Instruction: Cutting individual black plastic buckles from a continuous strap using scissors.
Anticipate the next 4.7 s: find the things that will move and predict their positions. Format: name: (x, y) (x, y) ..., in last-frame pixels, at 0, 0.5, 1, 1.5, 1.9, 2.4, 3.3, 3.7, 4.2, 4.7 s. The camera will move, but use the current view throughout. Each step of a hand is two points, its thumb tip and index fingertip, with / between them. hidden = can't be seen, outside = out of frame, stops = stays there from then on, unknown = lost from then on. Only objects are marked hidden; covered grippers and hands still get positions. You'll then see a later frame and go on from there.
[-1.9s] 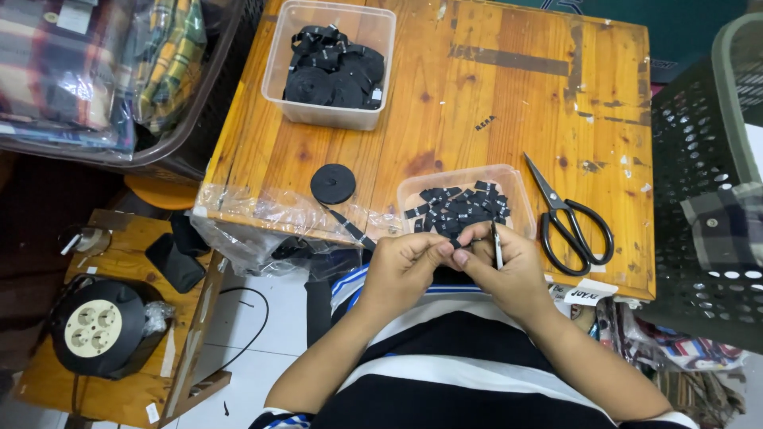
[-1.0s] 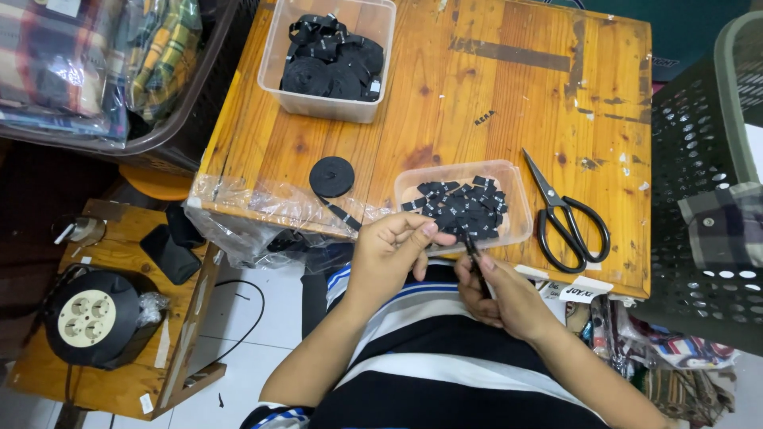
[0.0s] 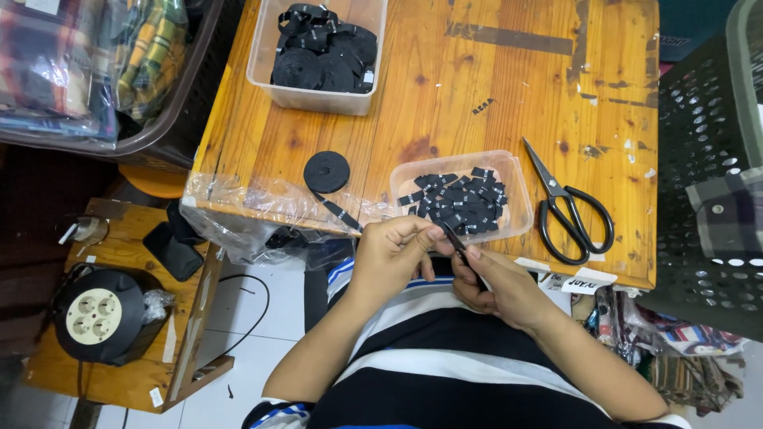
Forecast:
small thread snips: (465, 255) (463, 253) (462, 252) (461, 250) (462, 251) (468, 250) (512, 215) (475, 249) (471, 254) (468, 255)
left hand: (443, 227)/(450, 244) (444, 227)/(449, 243) (444, 228)/(451, 241) (445, 227)/(452, 241) (446, 227)/(453, 241) (445, 226)/(452, 238) (456, 244)/(462, 239) (431, 227)/(435, 222) (445, 231)/(452, 232) (442, 235)/(449, 235)
right hand: (470, 246)/(470, 281) (470, 242)/(471, 282) (468, 243)/(471, 283) (467, 241)/(472, 281) (468, 242)/(474, 282) (474, 241)/(474, 279) (487, 231)/(474, 237) (483, 244)/(459, 267) (475, 249)/(463, 281) (475, 251)/(468, 283)

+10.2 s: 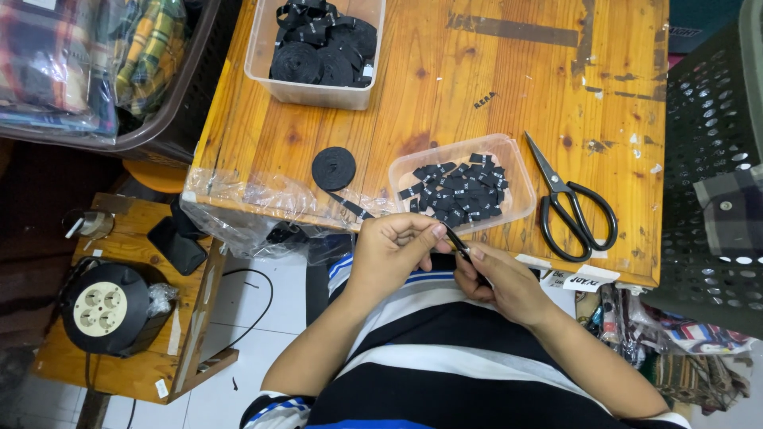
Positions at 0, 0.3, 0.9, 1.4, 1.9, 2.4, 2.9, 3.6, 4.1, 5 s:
small thread snips: (465, 251) (464, 251) (463, 249) (463, 252) (519, 236) (563, 108) stops
large black scissors: (566, 199) (566, 199) (566, 199) (566, 199) (566, 199) (566, 199) (566, 199) (555, 196) (561, 201) (561, 295)
roll of black label strap: (333, 169) (333, 169) (331, 170) (331, 170) (329, 173) (322, 177) (322, 175) (322, 169) (321, 164) (311, 178)
left hand: (441, 228)/(449, 229) (442, 229)/(449, 228) (442, 229)/(446, 228) (443, 233)/(447, 228) (425, 222)/(434, 210) (420, 222)/(418, 213) (438, 231)/(428, 215) (439, 213)/(438, 204) (422, 222)/(431, 209) (430, 209)/(436, 209)
right hand: (472, 248)/(467, 280) (470, 247)/(467, 279) (471, 247)/(468, 279) (469, 248)/(468, 282) (525, 228)/(496, 251) (553, 118)/(572, 117) (462, 224)/(456, 208) (532, 205)/(544, 182) (554, 220)/(572, 191) (623, 372)/(521, 257)

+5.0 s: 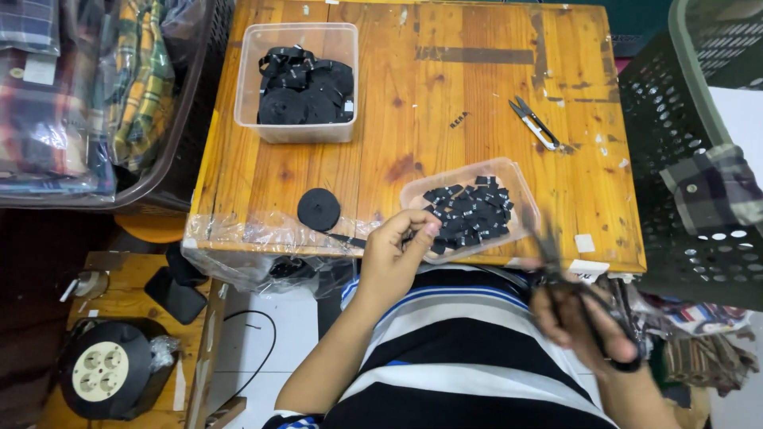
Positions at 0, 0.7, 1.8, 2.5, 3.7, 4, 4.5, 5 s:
large black scissors: (565, 292) (519, 288) (497, 279) (496, 277) (494, 279) (515, 268) (507, 209) (562, 203)
roll of black label strap: (318, 210) (331, 207) (326, 206) (325, 206) (327, 207) (327, 206) (329, 208) (335, 211)
left hand: (432, 226)/(438, 225) (451, 223)/(447, 211) (452, 223)/(447, 212) (453, 223)/(448, 214) (450, 223)/(447, 219) (451, 227)/(448, 218) (462, 238)/(461, 225) (457, 225)/(461, 223)
right hand: (633, 353)/(522, 261) (581, 329)/(481, 283) (525, 310)/(468, 270) (506, 300)/(467, 268) (505, 303)/(470, 285) (539, 301)/(487, 267) (463, 243)/(492, 202) (509, 226)/(540, 196)

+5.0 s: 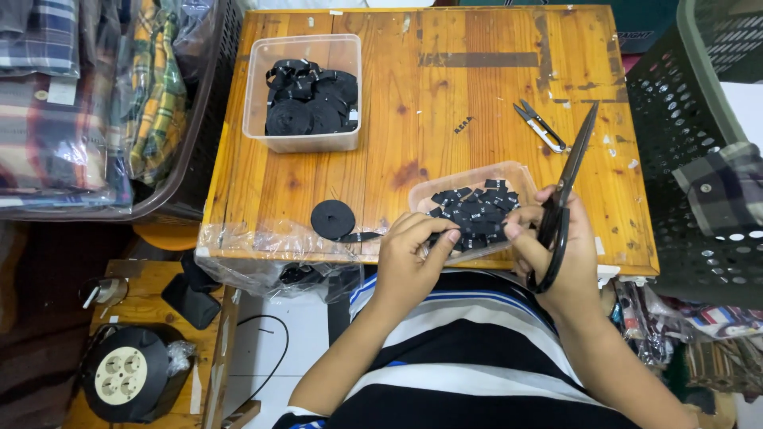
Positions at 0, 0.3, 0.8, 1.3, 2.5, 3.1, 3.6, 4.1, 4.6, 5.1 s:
large black scissors: (559, 205) (566, 279) (538, 292) (527, 292) (508, 277) (507, 279) (506, 279) (504, 279) (530, 275) (548, 215)
left hand: (454, 231)/(457, 228) (448, 225)/(452, 224) (453, 215)/(454, 208) (453, 206)/(448, 197) (458, 209)/(453, 201) (460, 209)/(455, 202) (460, 211)/(456, 202) (460, 210)/(456, 202) (461, 212)/(456, 205) (491, 228)/(486, 218)
right hand: (507, 229)/(537, 198) (554, 298)/(522, 266) (553, 302)/(500, 290) (543, 301)/(491, 293) (514, 286)/(479, 286) (513, 287)/(479, 287) (512, 287)/(479, 287) (506, 286)/(482, 291) (542, 272)/(499, 268) (491, 238)/(525, 211)

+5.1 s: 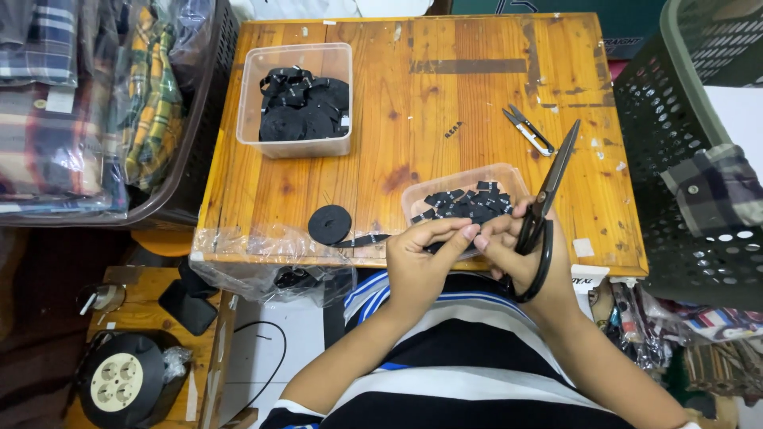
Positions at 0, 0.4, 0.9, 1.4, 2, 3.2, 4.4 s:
large black scissors: (535, 217) (552, 208) (576, 243) (532, 311) (521, 285) (510, 283) (511, 284)
left hand: (478, 229)/(473, 219) (467, 236)/(471, 233) (460, 223)/(464, 218) (456, 225)/(463, 219) (465, 223)/(470, 218) (471, 233)/(475, 225) (472, 233)/(476, 228)
right hand: (480, 239)/(513, 213) (500, 228)/(529, 201) (535, 247)/(544, 222) (518, 323)/(501, 294) (526, 298)/(494, 284) (512, 290)/(488, 300) (514, 295)/(491, 299)

